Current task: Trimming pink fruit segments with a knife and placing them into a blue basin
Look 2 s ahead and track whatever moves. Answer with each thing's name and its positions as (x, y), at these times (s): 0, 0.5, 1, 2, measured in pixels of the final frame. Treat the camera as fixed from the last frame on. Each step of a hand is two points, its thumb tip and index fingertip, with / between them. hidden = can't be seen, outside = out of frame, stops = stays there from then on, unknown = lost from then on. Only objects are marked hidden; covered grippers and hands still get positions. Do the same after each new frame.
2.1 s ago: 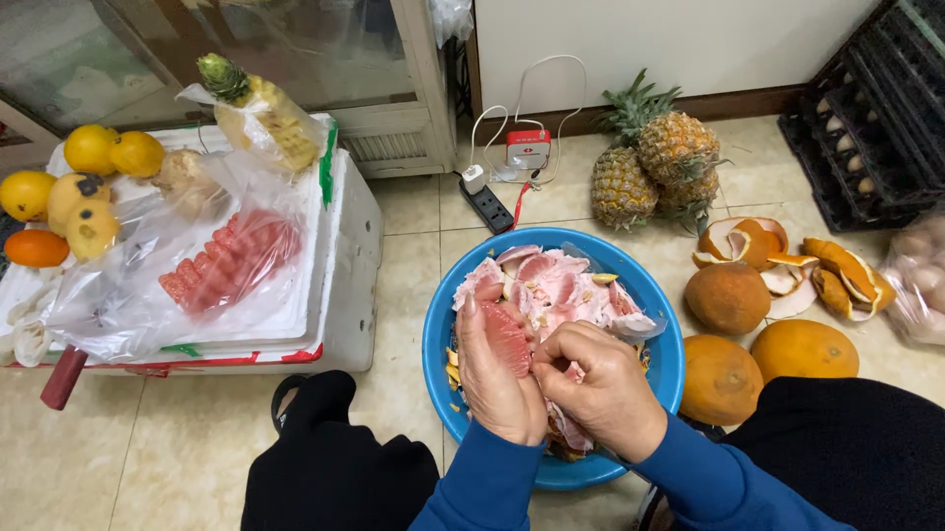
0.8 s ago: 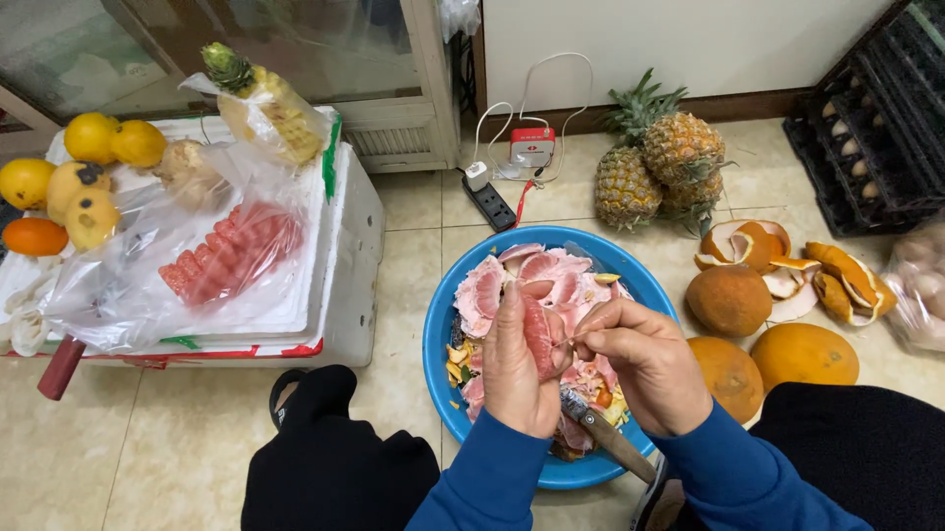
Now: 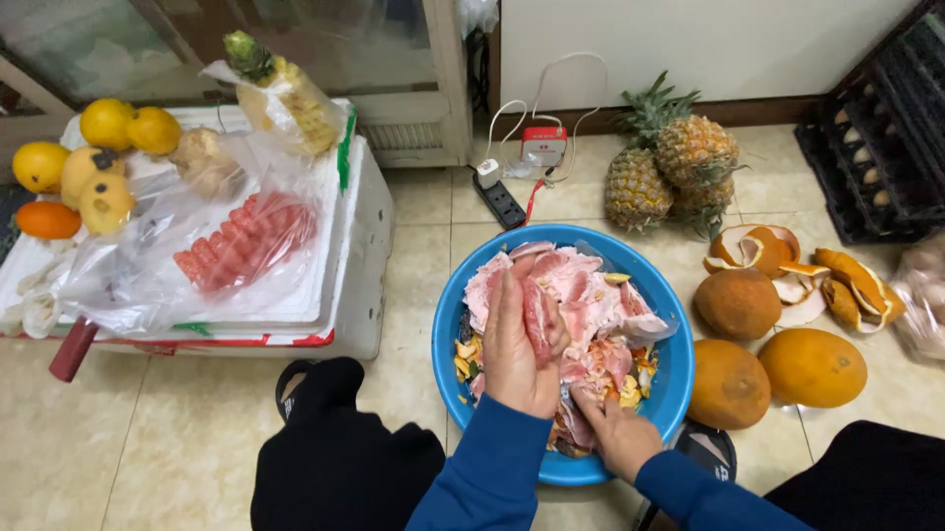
peeled pink pomelo segment: (537, 319) (493, 307) (489, 310) hidden
knife with brown wooden handle: (577, 416) (590, 375) (576, 401) (569, 379)
left hand: (507, 276)/(535, 263) (455, 273)/(489, 263) (452, 277)/(489, 272) (487, 292)/(512, 290)
right hand: (590, 439)/(573, 384) (599, 385)/(607, 345) (600, 444)/(596, 359) (585, 421)/(587, 344)

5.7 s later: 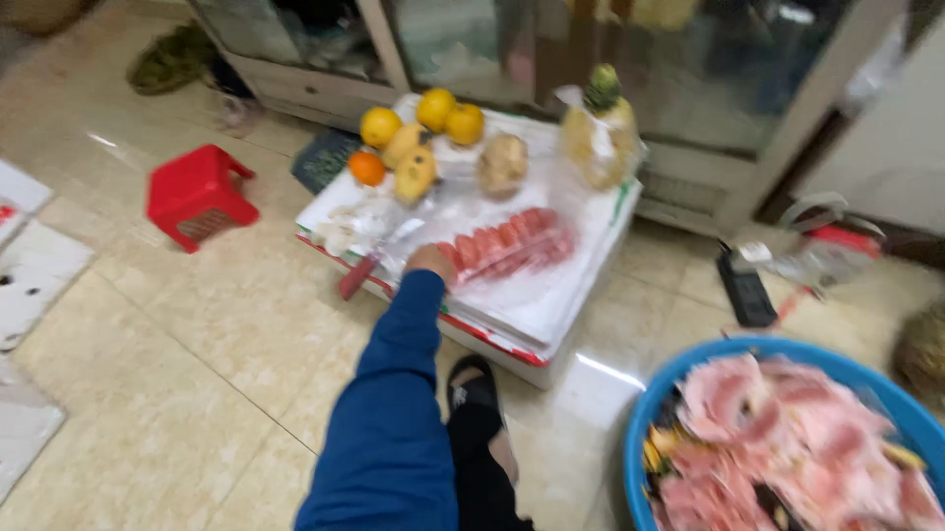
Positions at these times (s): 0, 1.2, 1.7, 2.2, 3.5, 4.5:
pink pomelo segment: hidden hidden (757, 397) (838, 430) outside outside
left hand: (446, 265)/(444, 261) (776, 407)/(744, 404) (779, 416)/(759, 402) (838, 386)/(873, 394) outside outside
right hand: outside/(766, 475) outside outside outside outside outside

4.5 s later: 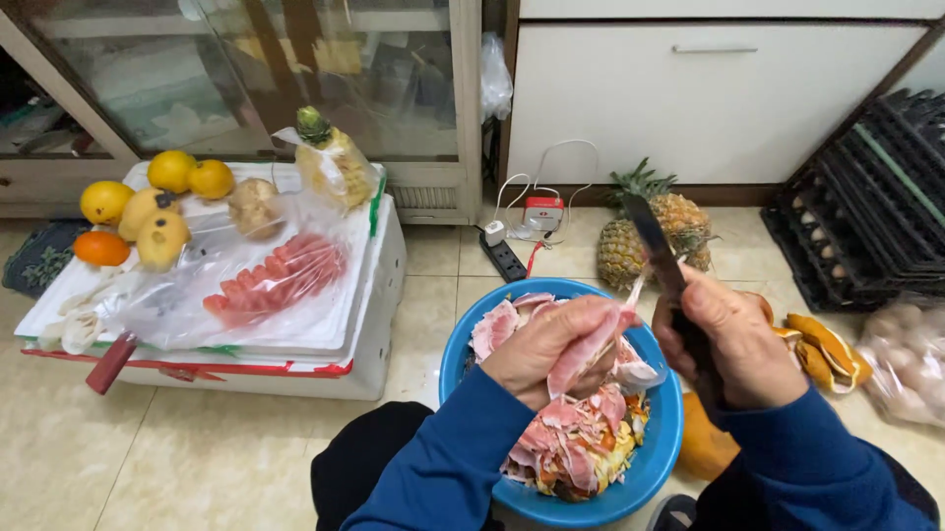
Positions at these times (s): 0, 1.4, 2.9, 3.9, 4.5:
knife with brown wooden handle: (675, 291) (618, 471) stops
pink pomelo segment: (585, 351) (638, 328) (643, 325) (583, 306) (621, 318)
left hand: (609, 307)/(644, 331) (619, 287)/(642, 283) (646, 306)/(648, 295) (589, 284)/(578, 266) (620, 283)/(623, 278)
right hand: (691, 287)/(659, 315) (649, 324)/(644, 318) (650, 324)/(651, 328) (598, 348)/(603, 345) (633, 314)/(646, 323)

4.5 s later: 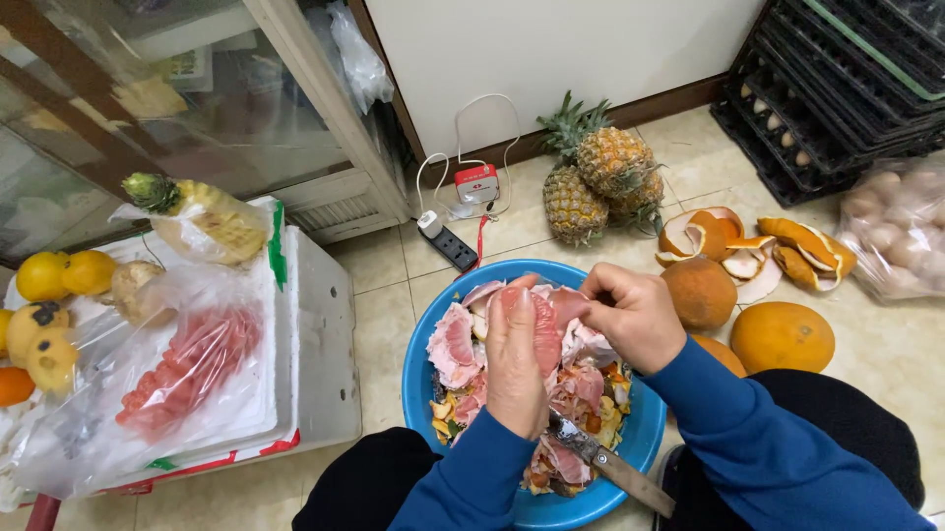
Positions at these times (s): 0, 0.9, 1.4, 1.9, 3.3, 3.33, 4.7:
pink pomelo segment: (540, 330) (540, 337) (520, 334) (551, 324) (559, 329) stops
left hand: (526, 294)/(536, 276) (524, 299)/(545, 288) (510, 303)/(495, 275) (545, 312)/(525, 298) (551, 327)/(551, 291) (552, 327)/(553, 292) (563, 322)/(573, 307)
right hand: (566, 304)/(583, 309) (588, 304)/(575, 304) (543, 339)/(553, 341) (570, 307)/(569, 293) (591, 308)/(589, 311) (592, 308)/(590, 311) (586, 326)/(590, 327)

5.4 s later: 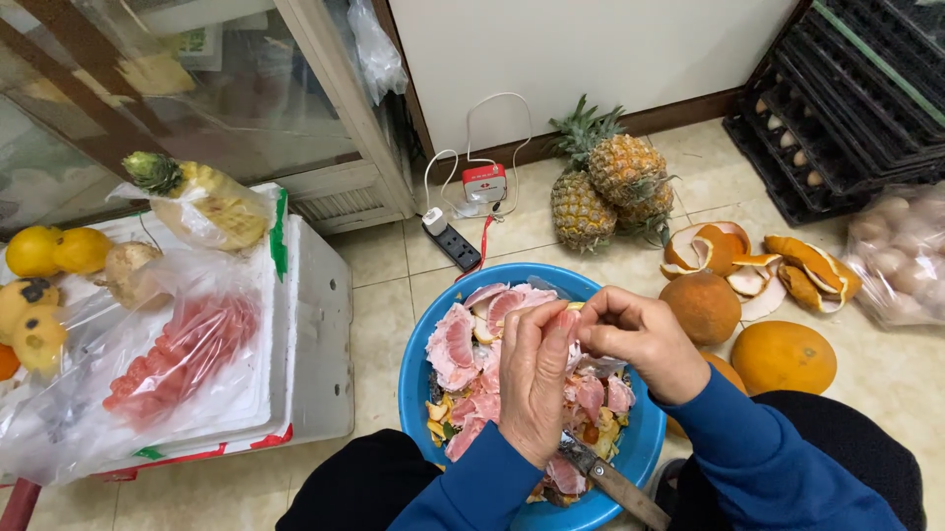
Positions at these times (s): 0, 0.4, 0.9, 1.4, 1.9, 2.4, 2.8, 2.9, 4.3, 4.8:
pink pomelo segment: (571, 339) (575, 341) (513, 334) (529, 339) (551, 352) (521, 342) (523, 345) (525, 345) (535, 336) (544, 351)
left hand: (558, 325)/(569, 309) (570, 328)/(576, 310) (479, 305)/(502, 286) (512, 297)/(519, 287) (540, 308)/(555, 314) (502, 298)/(526, 291) (503, 296)/(527, 291) (507, 295)/(533, 293) (530, 318)/(528, 290) (531, 315)/(534, 303)
right hand: (580, 332)/(584, 331) (586, 337)/(587, 336) (568, 329)/(561, 328) (553, 349)/(567, 350) (595, 296)/(603, 301) (574, 361)/(572, 336) (537, 366)/(545, 366) (539, 367)/(546, 366) (548, 338)/(550, 317) (559, 335)/(561, 330)

